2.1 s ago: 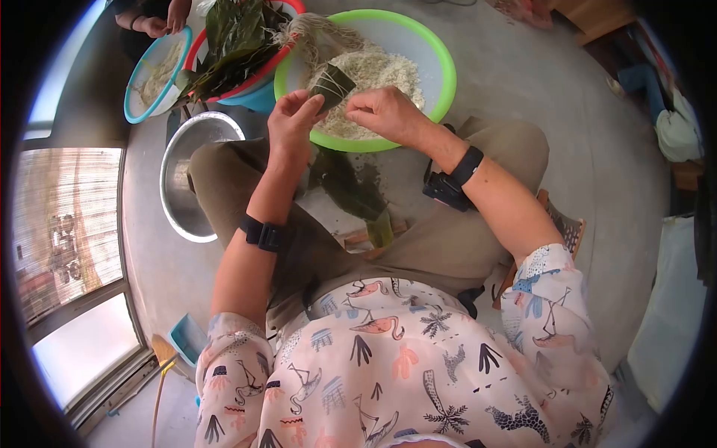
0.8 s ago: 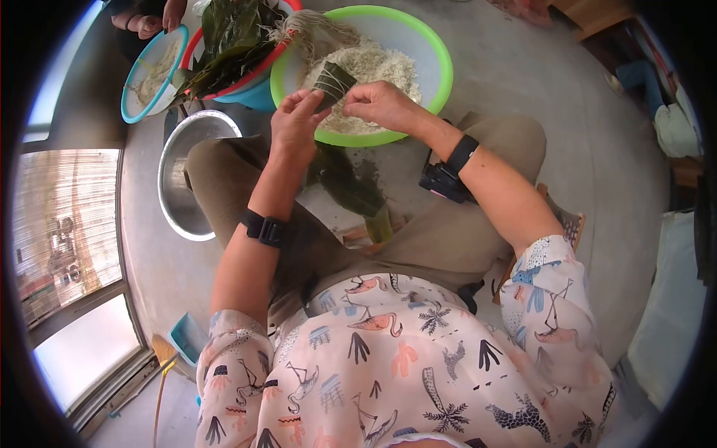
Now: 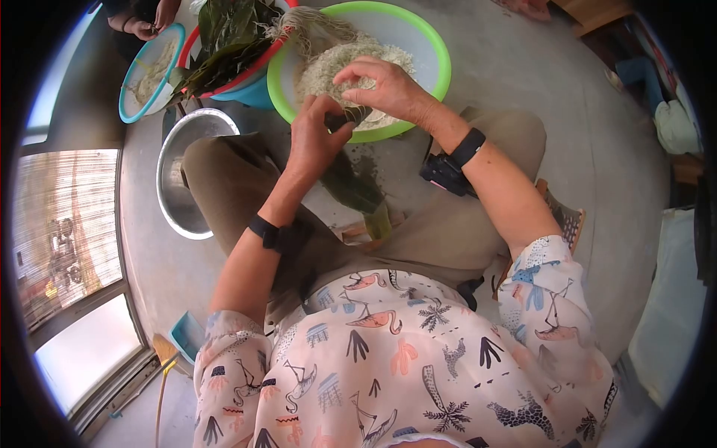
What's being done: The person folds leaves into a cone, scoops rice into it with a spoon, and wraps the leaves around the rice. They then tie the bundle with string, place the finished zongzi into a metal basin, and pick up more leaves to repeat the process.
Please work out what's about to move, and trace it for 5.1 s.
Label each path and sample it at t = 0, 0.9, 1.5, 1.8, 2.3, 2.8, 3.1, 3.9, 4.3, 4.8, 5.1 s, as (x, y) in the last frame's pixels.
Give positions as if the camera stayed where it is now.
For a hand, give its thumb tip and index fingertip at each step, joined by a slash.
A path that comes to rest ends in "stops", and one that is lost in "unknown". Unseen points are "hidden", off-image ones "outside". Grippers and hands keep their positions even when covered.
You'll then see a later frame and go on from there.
leaf-wrapped zongzi tied with string: (345, 115) (322, 103) (297, 74) (284, 73) (284, 78) (315, 114) (333, 121) (335, 127) stops
left hand: (349, 127)/(337, 114) (302, 105)/(314, 108) (276, 78)/(304, 72) (259, 81)/(287, 71) (264, 82)/(283, 76) (324, 119)/(302, 89) (334, 128)/(329, 92) (327, 137)/(312, 99) (316, 140)/(318, 127) (314, 121)/(313, 122) (323, 106)/(328, 111)
right hand: (349, 101)/(349, 97) (356, 100)/(364, 119) (327, 88)/(310, 70) (313, 90)/(311, 94) (328, 86)/(329, 87) (323, 98)/(329, 100) (328, 114)/(332, 110) (332, 108)/(331, 108) (330, 109)/(331, 110) (330, 115)/(332, 115) (327, 116)/(327, 115)

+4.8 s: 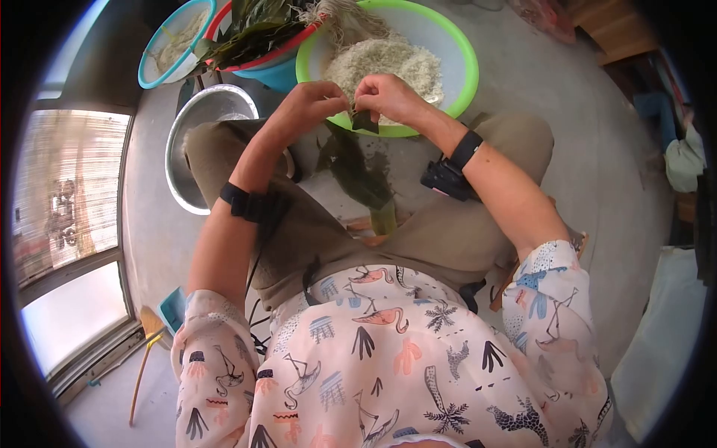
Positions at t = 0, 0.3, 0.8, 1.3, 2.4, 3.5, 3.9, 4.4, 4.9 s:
leaf-wrapped zongzi tied with string: (364, 119) (364, 119) (362, 118) (361, 115) (353, 121) (343, 111) (342, 109) (347, 112) (350, 117)
left hand: (342, 105)/(341, 107) (353, 93)/(357, 99) (356, 107)/(356, 94) (347, 106)/(345, 106) (346, 113)/(344, 106) (335, 105)/(334, 112) (332, 112)/(331, 115) (339, 114)/(334, 118) (329, 94)/(329, 108)
right hand: (359, 103)/(360, 104) (355, 104)/(354, 103) (356, 95)/(353, 101) (359, 90)/(355, 98) (349, 95)/(348, 97) (342, 108)/(351, 107) (357, 107)/(363, 113) (346, 99)/(347, 107) (341, 112)/(338, 108)

